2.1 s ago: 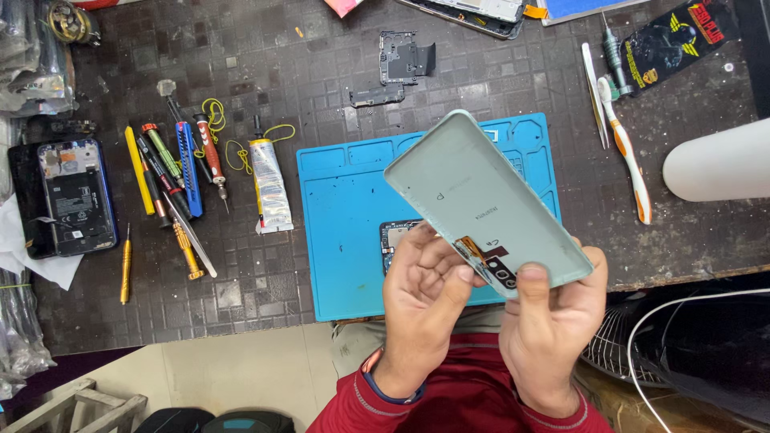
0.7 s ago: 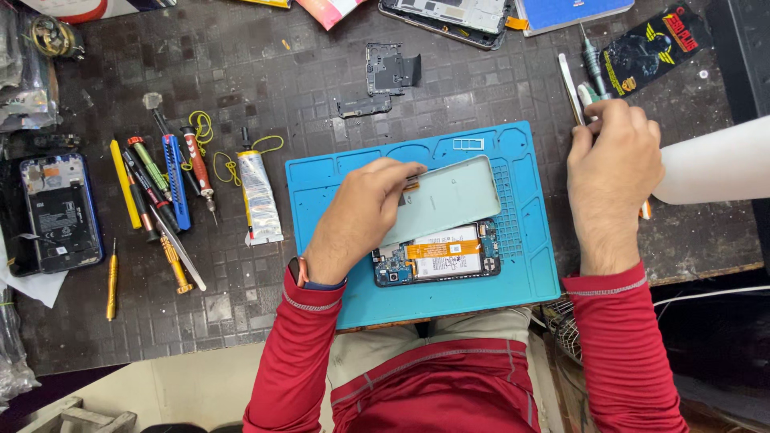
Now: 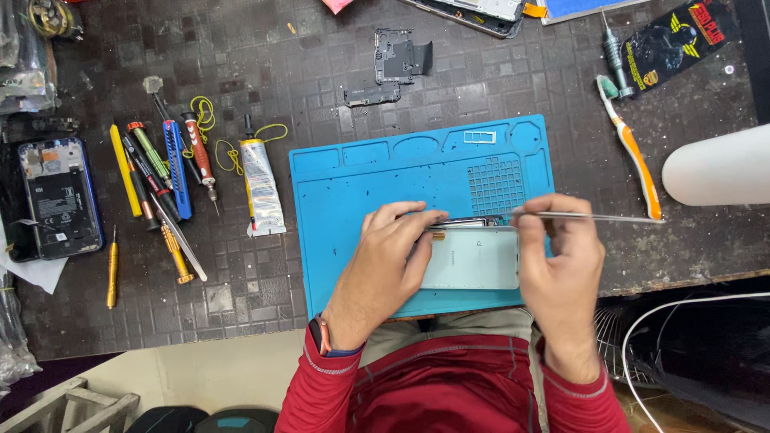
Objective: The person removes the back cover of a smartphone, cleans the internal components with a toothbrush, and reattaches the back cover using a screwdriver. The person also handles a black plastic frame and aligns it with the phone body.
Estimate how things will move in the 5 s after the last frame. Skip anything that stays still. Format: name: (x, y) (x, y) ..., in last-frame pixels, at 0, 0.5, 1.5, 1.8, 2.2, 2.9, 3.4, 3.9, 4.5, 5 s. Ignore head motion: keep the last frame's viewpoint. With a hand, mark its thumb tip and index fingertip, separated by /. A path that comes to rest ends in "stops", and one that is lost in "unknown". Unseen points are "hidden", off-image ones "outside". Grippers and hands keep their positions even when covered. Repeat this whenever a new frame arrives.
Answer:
mint green phone back cover: (463, 257) (445, 260) (441, 258) (439, 259) (439, 260) (433, 258) (431, 258) (428, 258) (443, 257) (448, 267)
metal tweezers: (584, 216) (507, 245) (501, 239) (493, 241) (491, 242) (474, 243) (471, 244) (466, 249) (439, 287) (469, 334)
left hand: (429, 240)/(441, 214) (443, 298)/(419, 221) (433, 296)/(410, 224) (431, 295)/(409, 225) (431, 295)/(409, 225) (430, 289)/(407, 226) (432, 289)/(407, 226) (433, 283)/(407, 225) (428, 290)/(405, 228) (430, 318)/(400, 239)
right hand: (526, 216)/(535, 206) (472, 238)/(474, 228) (465, 235)/(464, 228) (461, 237)/(463, 230) (461, 237)/(467, 229) (445, 236)/(449, 228) (442, 236)/(447, 229) (439, 238)/(439, 230) (438, 290)/(455, 266) (487, 304)/(471, 294)

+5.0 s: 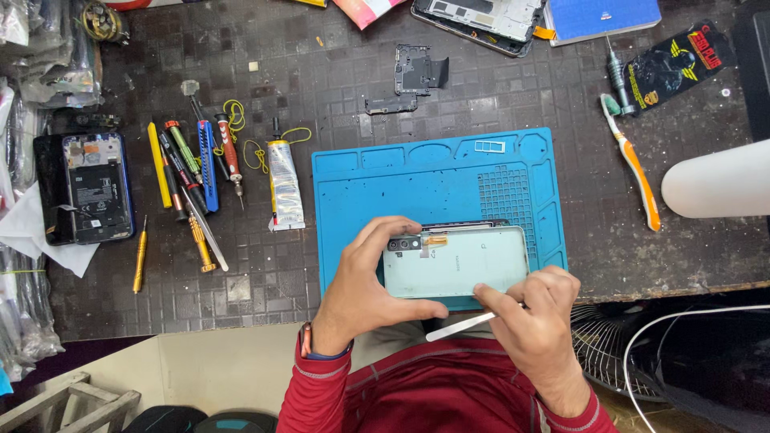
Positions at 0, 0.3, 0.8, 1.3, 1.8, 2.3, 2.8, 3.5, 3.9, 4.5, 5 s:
mint green phone back cover: (456, 262) (458, 270) (461, 272) (461, 273) (467, 276) (480, 294) (482, 293) (488, 292) (488, 289) (478, 276) (510, 217)
metal tweezers: (476, 321) (481, 334) (482, 335) (484, 341) (496, 349) (527, 374) (527, 375) (533, 373) (540, 365) (554, 351) (584, 211)
left hand: (439, 308)/(412, 233) (408, 255)/(414, 234) (414, 248)/(417, 238) (419, 249)/(408, 242) (420, 250)/(418, 241) (405, 247)/(433, 253) (403, 245)/(435, 254) (408, 248)/(438, 255) (388, 242)/(435, 249) (374, 249)/(430, 229) (413, 250)/(437, 241)
right hand: (492, 301)/(478, 289) (499, 313)/(483, 296) (500, 312)/(484, 298) (495, 316)/(486, 301) (489, 310)/(497, 304) (502, 324)/(523, 314) (500, 323)/(523, 312) (504, 320)/(529, 306) (509, 309)/(539, 296) (512, 295)/(542, 281) (553, 230)/(527, 228)

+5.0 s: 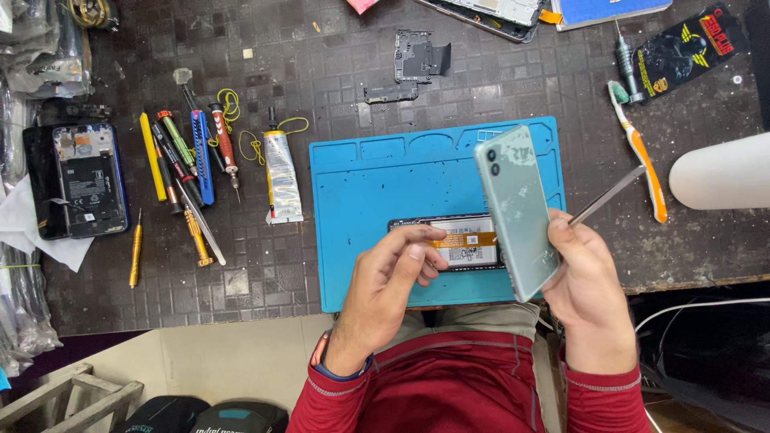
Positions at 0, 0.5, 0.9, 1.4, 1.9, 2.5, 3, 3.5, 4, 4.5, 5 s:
mint green phone back cover: (517, 210) (479, 271) (451, 263) (454, 270) (456, 276) (450, 271) (348, 250) (323, 214) (331, 189) stops
metal tweezers: (596, 204) (495, 235) (595, 254) (492, 263) (467, 265) (475, 254) (586, 181) (576, 185) (566, 186) stops
left hand: (417, 246)/(442, 236) (468, 253)/(456, 191) (438, 253)/(416, 220) (450, 267)/(423, 236) (454, 270)/(426, 242) (446, 266)/(418, 237) (314, 243)/(302, 228) (279, 240)/(281, 216) (301, 226)/(295, 201) (300, 240)/(305, 211) (299, 280)/(288, 247)
right hand: (563, 224)/(534, 221) (480, 272)/(475, 294) (547, 253)/(532, 256) (479, 252)/(493, 244) (473, 247)/(487, 244) (481, 254)/(490, 241) (582, 209)/(601, 191) (576, 218)/(604, 192) (582, 215)/(590, 206) (581, 217)/(593, 209) (567, 205)/(586, 191)

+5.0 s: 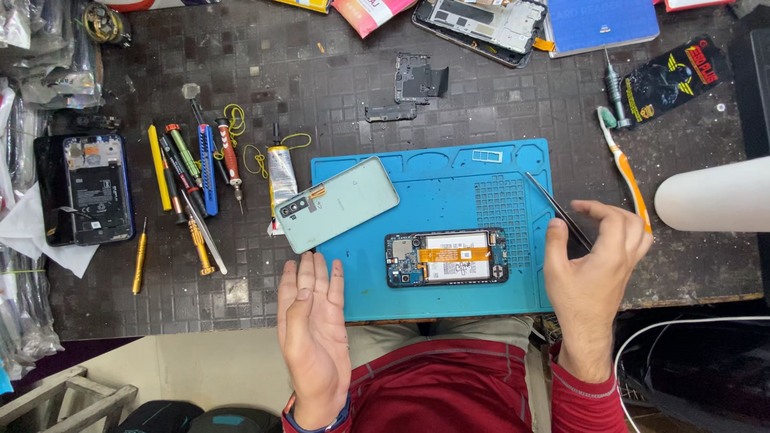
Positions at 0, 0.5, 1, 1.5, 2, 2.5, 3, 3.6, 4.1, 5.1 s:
narrow black plastic frame piece: (391, 112) (391, 112) (384, 109) (393, 99) (450, 150) (525, 257) (562, 255) (530, 259) (504, 257) (524, 258)
wide black motherboard cover: (419, 78) (419, 78) (394, 64) stops
left hand: (302, 291)/(290, 258) (317, 300)/(299, 260) (330, 297)/(310, 258) (349, 297)/(324, 255) (367, 288)/(352, 260) (413, 280)/(408, 275) (460, 298)/(456, 234) (460, 291)/(461, 228) (454, 290)/(455, 230) (450, 290)/(449, 230)
right hand: (556, 224)/(574, 212) (446, 158)/(442, 136) (403, 110)/(399, 105) (410, 95)/(410, 87) (462, 153)/(455, 155) (530, 260)/(522, 255) (566, 274)/(562, 236) (522, 271)/(540, 227) (505, 272)/(501, 226) (529, 263)/(530, 230)

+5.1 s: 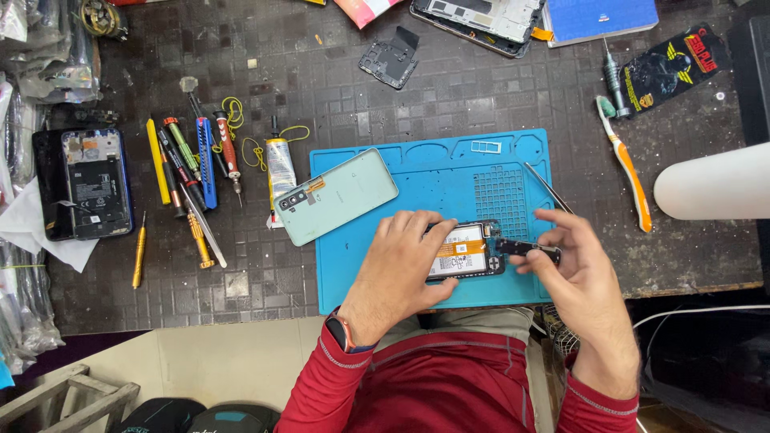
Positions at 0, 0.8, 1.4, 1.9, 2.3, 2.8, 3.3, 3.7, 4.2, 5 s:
narrow black plastic frame piece: (527, 250) (521, 255) (538, 252) (542, 247) (544, 248) (554, 279) (527, 317) (544, 289) (558, 294) (526, 271)
opened phone body with orange flex cable: (445, 251) (435, 257) (439, 256) (450, 252) (435, 299) (439, 300) (436, 277) (441, 263) (442, 253) (435, 255)
left hand: (451, 283)/(451, 222) (440, 286)/(442, 228) (441, 283)/(445, 225) (454, 281)/(435, 221) (447, 314)/(407, 259) (447, 299)/(407, 263) (449, 290)/(418, 244) (443, 285)/(430, 228) (439, 281)/(443, 226) (436, 282)/(441, 222)
right hand: (532, 254)/(533, 221) (528, 260)/(539, 221) (541, 258)/(555, 226) (543, 250)/(557, 227) (545, 250)/(558, 229) (557, 267)/(543, 263) (483, 299)/(499, 289) (518, 272)/(517, 284) (566, 280)/(549, 273) (527, 291)/(555, 296)

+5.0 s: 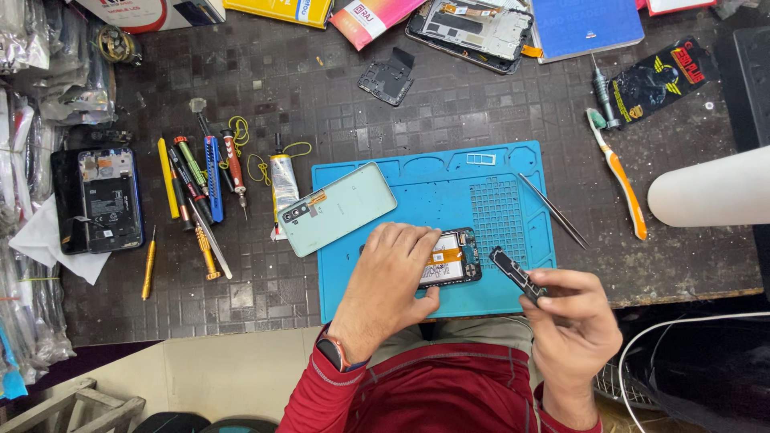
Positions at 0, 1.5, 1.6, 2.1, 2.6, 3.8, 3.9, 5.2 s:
narrow black plastic frame piece: (517, 275) (423, 261) (425, 261) (429, 271) (450, 288) (414, 280) (416, 282) (548, 280)
orange and white toothbrush: (617, 171) (610, 181) (553, 231) (467, 314) (473, 317) (502, 364) (500, 355) (590, 304)
left hand: (433, 289)/(436, 231) (410, 245)/(425, 222) (409, 243)/(427, 219) (417, 256)/(440, 224) (431, 289)/(444, 251) (385, 275)/(386, 233) (387, 277)/(389, 234) (484, 319)/(465, 262)
right hand: (519, 295)/(546, 298) (608, 209)/(616, 181) (555, 259)/(569, 223) (480, 339)/(464, 306) (480, 344)/(476, 308) (503, 365)/(508, 342) (499, 362)/(501, 336) (558, 303)/(569, 286)

